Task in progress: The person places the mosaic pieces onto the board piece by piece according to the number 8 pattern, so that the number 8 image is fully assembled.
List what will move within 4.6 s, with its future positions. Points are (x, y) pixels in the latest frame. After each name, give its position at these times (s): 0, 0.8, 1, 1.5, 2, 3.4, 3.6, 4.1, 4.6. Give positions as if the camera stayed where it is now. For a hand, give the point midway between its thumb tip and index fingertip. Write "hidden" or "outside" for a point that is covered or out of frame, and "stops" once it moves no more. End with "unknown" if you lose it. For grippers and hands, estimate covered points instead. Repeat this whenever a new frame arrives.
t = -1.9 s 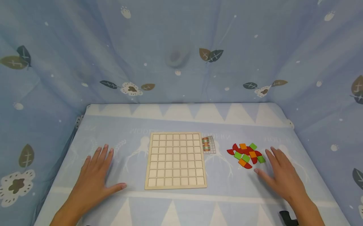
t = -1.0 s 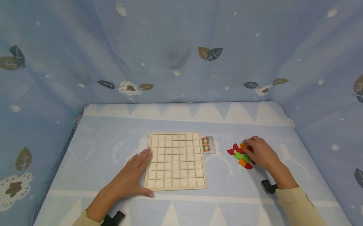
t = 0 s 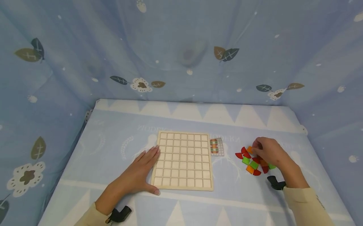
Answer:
orange square mosaic piece: (250, 149) (198, 133) (190, 134) (184, 136) stops
right hand: (251, 152) (198, 133) (190, 134) (183, 135) (188, 133) (244, 153) (245, 156) (246, 159) (240, 147)

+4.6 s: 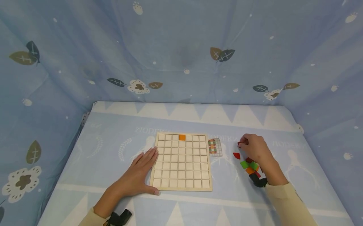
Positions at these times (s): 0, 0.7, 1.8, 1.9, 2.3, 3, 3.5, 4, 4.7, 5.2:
red quarter-circle mosaic piece: (239, 144) (197, 133) (188, 137) stops
green square mosaic piece: (244, 164) (244, 164) (244, 164) (244, 164) (244, 164) (244, 164) (245, 163) (244, 162) (231, 152) (204, 142)
right hand: (238, 146) (196, 132) (188, 136) (189, 136) (209, 137) (242, 161) (246, 169) (243, 167) (231, 153) (204, 141)

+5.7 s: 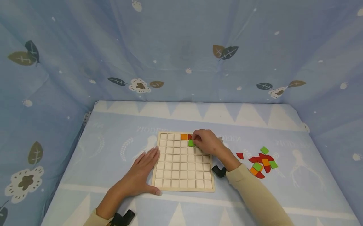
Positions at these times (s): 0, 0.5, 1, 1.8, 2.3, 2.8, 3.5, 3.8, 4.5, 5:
red quarter-circle mosaic piece: (240, 155) (240, 155) (240, 155) (240, 155) (240, 154) (240, 151) (243, 151) (234, 150) (204, 146) (191, 150)
right hand: (191, 141) (191, 142) (213, 135) (249, 157) (238, 157) (242, 157) (241, 152) (234, 150) (204, 145) (189, 149)

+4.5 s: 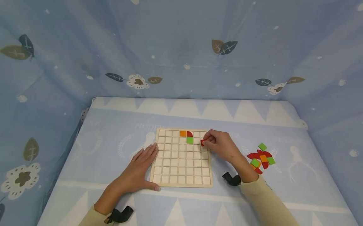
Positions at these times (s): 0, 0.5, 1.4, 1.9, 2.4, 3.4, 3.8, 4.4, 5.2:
red quarter-circle mosaic piece: (202, 143) (189, 147) stops
orange square mosaic piece: (253, 166) (253, 166) (253, 166) (253, 166) (253, 166) (253, 166) (253, 166) (252, 166) (244, 162)
green square mosaic piece: (256, 163) (256, 163) (256, 163) (256, 163) (255, 163) (254, 163) (255, 163) (246, 153) (246, 153)
right hand: (203, 142) (187, 146) (188, 147) (191, 146) (218, 145) (251, 167) (251, 167) (251, 168) (246, 163)

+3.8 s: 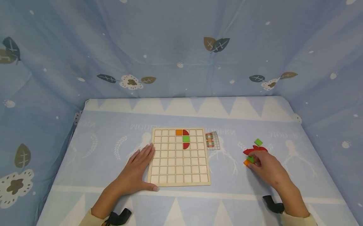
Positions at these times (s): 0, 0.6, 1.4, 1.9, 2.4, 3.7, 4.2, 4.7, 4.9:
orange square mosaic piece: (247, 163) (248, 162) (240, 158) (203, 148) (181, 144) stops
green square mosaic piece: (251, 159) (241, 150) stops
right hand: (247, 163) (247, 165) (243, 160) (205, 147) (181, 142) (186, 144) (224, 139) (252, 146) (251, 160)

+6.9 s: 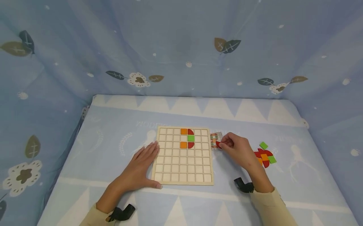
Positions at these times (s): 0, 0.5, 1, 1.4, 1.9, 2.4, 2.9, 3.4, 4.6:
red quarter-circle mosaic piece: (218, 144) (182, 140) (176, 144) stops
green square mosaic piece: (247, 152) (247, 152) (247, 152) (247, 152) (247, 152) (247, 152) (249, 150) (247, 152) (220, 140)
right hand: (219, 145) (182, 139) (176, 142) (175, 144) (184, 150) (217, 152) (245, 151) (246, 152) (221, 140)

